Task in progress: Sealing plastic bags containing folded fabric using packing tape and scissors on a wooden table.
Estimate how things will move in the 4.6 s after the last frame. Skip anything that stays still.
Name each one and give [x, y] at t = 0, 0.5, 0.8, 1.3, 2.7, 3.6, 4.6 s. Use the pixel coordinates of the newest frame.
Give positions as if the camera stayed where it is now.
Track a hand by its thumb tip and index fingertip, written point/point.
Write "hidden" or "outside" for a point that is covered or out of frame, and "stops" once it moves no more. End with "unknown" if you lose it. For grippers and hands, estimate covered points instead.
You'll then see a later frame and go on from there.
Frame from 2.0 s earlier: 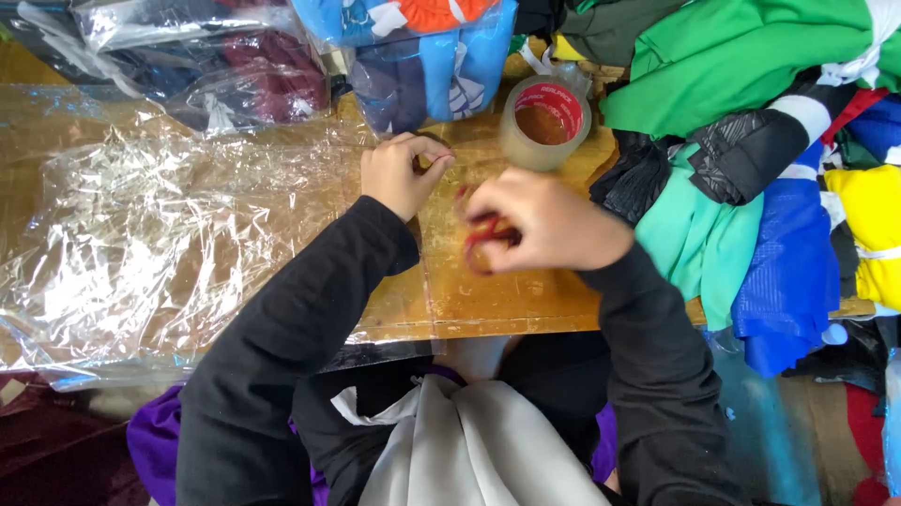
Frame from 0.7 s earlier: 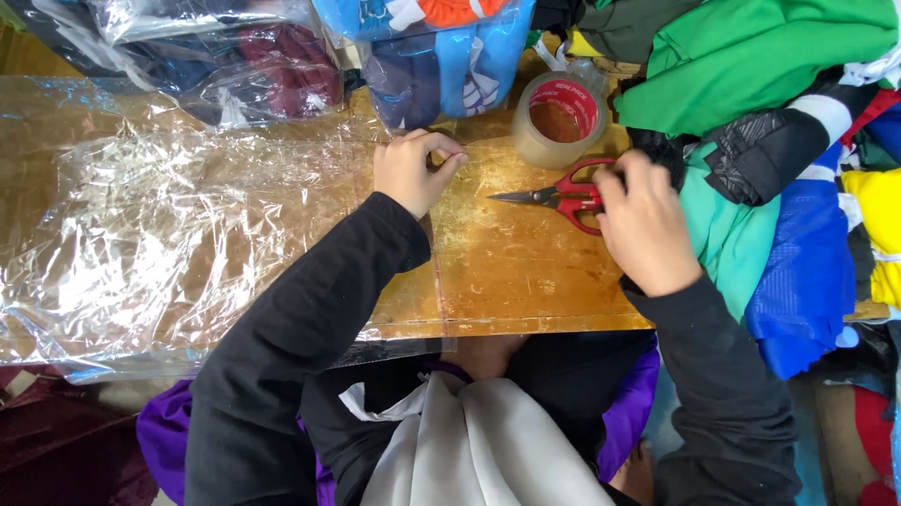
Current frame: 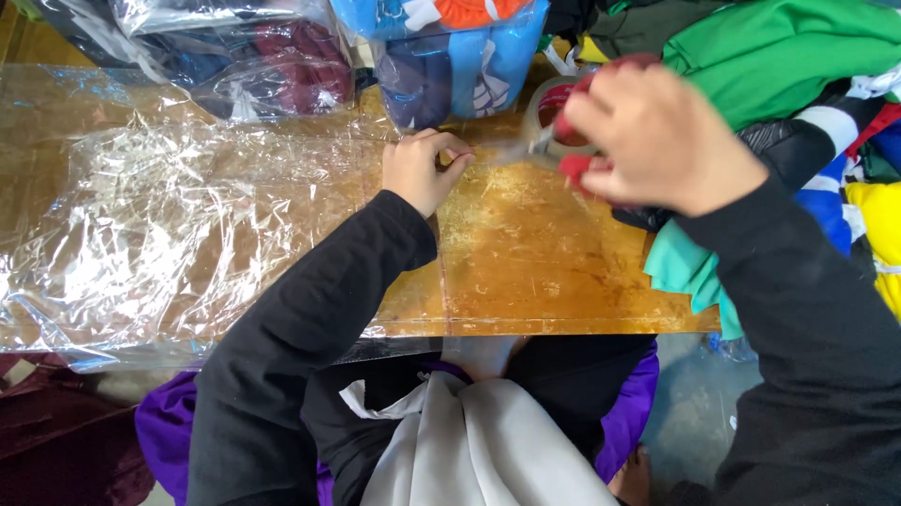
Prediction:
red-handled scissors: [563, 135] [500, 133] [489, 142] [487, 143] [485, 143] [500, 125] [494, 147]
right hand: [574, 157]/[586, 128] [535, 96]/[524, 104] [526, 104]/[512, 109] [521, 97]/[513, 115] [527, 87]/[517, 126] [542, 104]/[532, 86] [534, 117]/[529, 124]

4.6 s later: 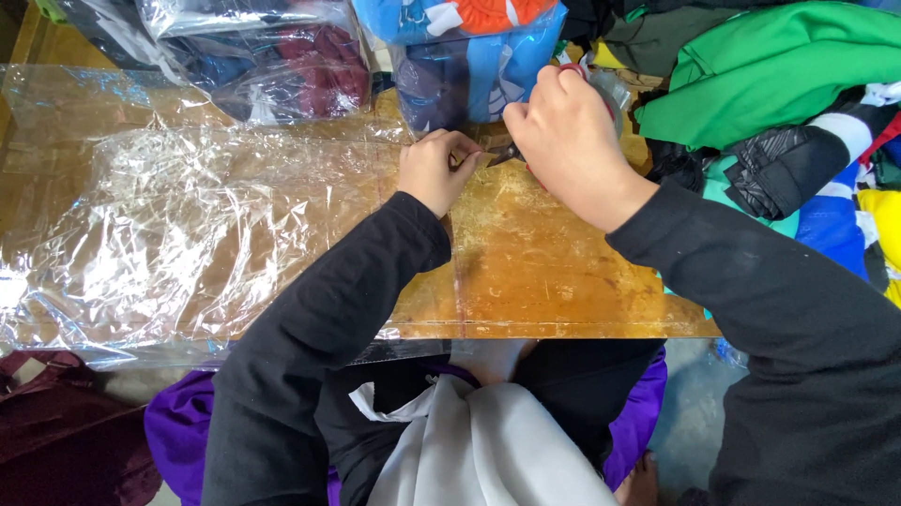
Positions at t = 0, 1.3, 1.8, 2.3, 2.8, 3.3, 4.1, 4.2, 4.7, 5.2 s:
red-handled scissors: [510, 150] [517, 165] [536, 203] [555, 247] stops
roll of clear packing tape: [611, 104] [611, 104] [611, 104] [611, 104] [611, 104] [654, 159] [658, 166] stops
left hand: [477, 152]/[475, 157] [476, 152]/[474, 152] [475, 148]/[472, 148] [502, 160]/[504, 157] [511, 161]/[510, 150] [555, 142]/[551, 137] [543, 115]/[537, 76] [546, 112]/[539, 76] [550, 107]/[548, 71] [555, 109]/[544, 78]
right hand: [551, 122]/[546, 128] [515, 190]/[520, 185] [547, 229]/[550, 208] [564, 231]/[567, 210] [581, 159]/[659, 82] [571, 190]/[611, 100] stops

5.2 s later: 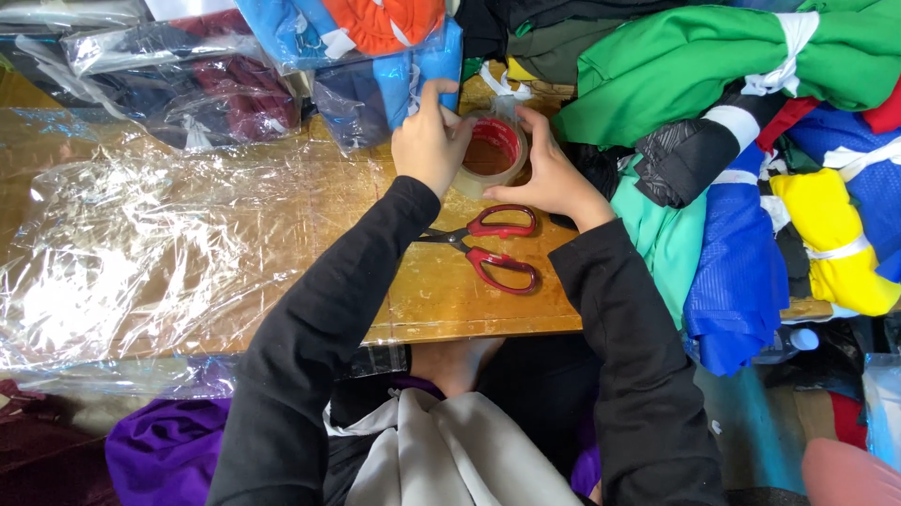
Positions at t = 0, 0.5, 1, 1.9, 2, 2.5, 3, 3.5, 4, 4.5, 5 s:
left hand: [470, 120]/[453, 93] [461, 109]/[457, 100] [463, 128]/[462, 111] [462, 119]/[458, 92] [462, 120]/[458, 92] [462, 120]/[457, 106] [464, 102]/[460, 108] [462, 110]/[459, 96] [458, 119]/[463, 106] [442, 98]/[469, 58] [458, 120]/[450, 77]

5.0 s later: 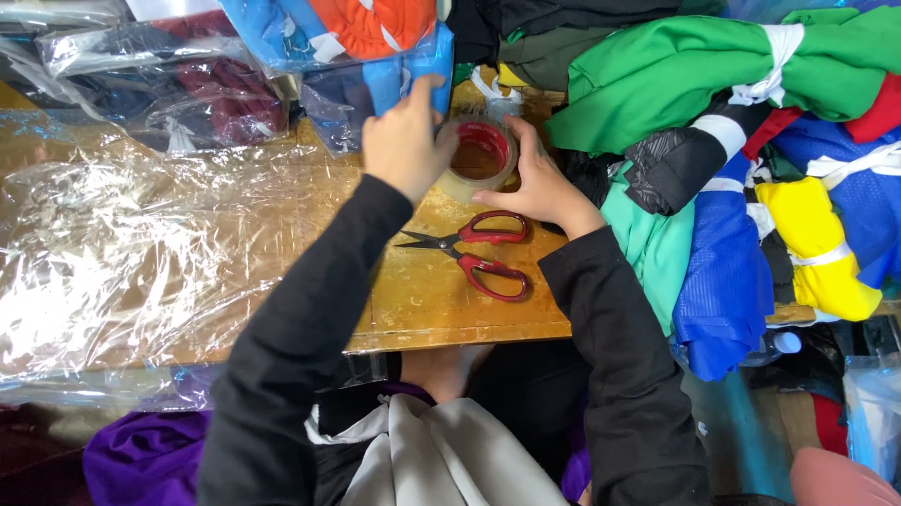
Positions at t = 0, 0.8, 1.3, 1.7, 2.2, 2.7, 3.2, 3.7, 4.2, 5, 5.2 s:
red-handled scissors: [470, 250] [470, 250] [470, 250] [470, 250] [470, 250] [470, 249] [473, 241] [475, 187] [532, 183] [496, 164] [499, 160]
roll of clear packing tape: [477, 157] [457, 147] [460, 149] [467, 145] [465, 136] [410, 149] stops
left hand: [447, 126]/[439, 83] [415, 172]/[408, 172] [417, 184]/[407, 184] [420, 206]/[412, 209] [397, 175]/[393, 178] stops
right hand: [474, 197]/[504, 116] [460, 207]/[510, 105] [464, 199]/[517, 109] [461, 187]/[521, 119] [458, 177]/[532, 110] [491, 276]/[493, 215] [496, 254]/[498, 233] [526, 212]/[500, 167] [560, 155]/[568, 142] [512, 167]/[479, 121] [490, 143]/[488, 126]

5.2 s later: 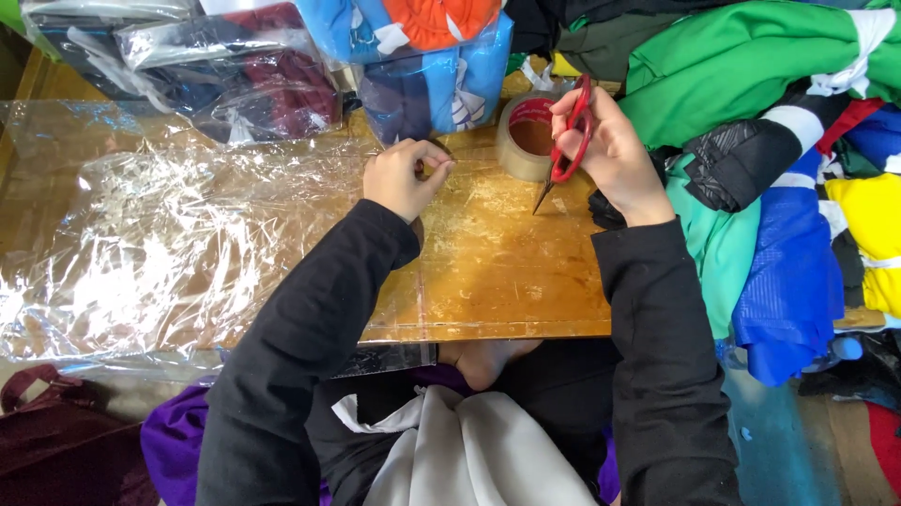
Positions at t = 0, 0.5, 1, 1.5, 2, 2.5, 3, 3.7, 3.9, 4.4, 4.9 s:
red-handled scissors: [565, 149] [515, 105] [480, 106] [476, 110] [476, 111] [479, 111] [480, 112] [479, 112] [478, 112] [475, 113] [470, 113]
right hand: [561, 131]/[555, 114] [555, 91]/[512, 55] [498, 103]/[467, 73] [487, 96]/[464, 78] [481, 92]/[463, 80] [481, 89]/[468, 83] [485, 94]/[468, 77] [483, 90]/[471, 82] [481, 86]/[472, 94] [481, 96]/[467, 76] [473, 107]/[461, 78]

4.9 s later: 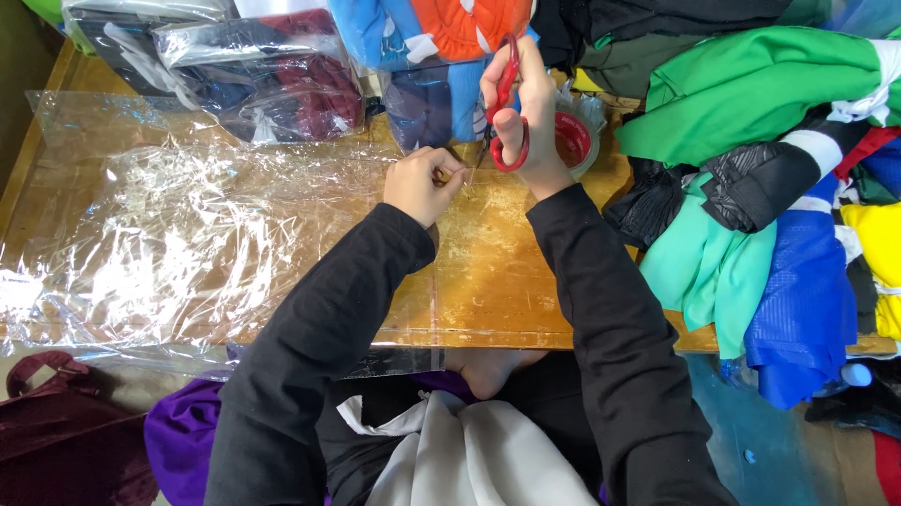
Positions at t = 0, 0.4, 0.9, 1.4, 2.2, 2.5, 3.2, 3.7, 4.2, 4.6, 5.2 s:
red-handled scissors: [498, 124] [506, 119] [500, 122] [493, 125] [496, 128] [494, 132] [529, 245] [543, 244] stops
roll of clear packing tape: [570, 143] [570, 143] [570, 143] [570, 143] [570, 143] [570, 143] [570, 143] [568, 143] [573, 152] [575, 180] [576, 178]
left hand: [459, 172]/[458, 180] [457, 170]/[456, 177] [456, 169]/[455, 175] [456, 167]/[455, 173] [453, 151]/[452, 158] [456, 150]/[454, 156] [481, 173]/[480, 161] [494, 178]/[487, 144] [508, 163]/[496, 125] [541, 151]/[532, 105] [531, 151]/[531, 109]
right hand: [505, 118]/[490, 89] [515, 102]/[499, 82] [503, 104]/[492, 80] [502, 99]/[489, 94] [495, 92]/[491, 110] [509, 95]/[479, 112] [505, 224]/[499, 204] [547, 187]/[616, 92] [546, 186]/[611, 120] [557, 234]/[602, 131] [577, 221]/[603, 129]

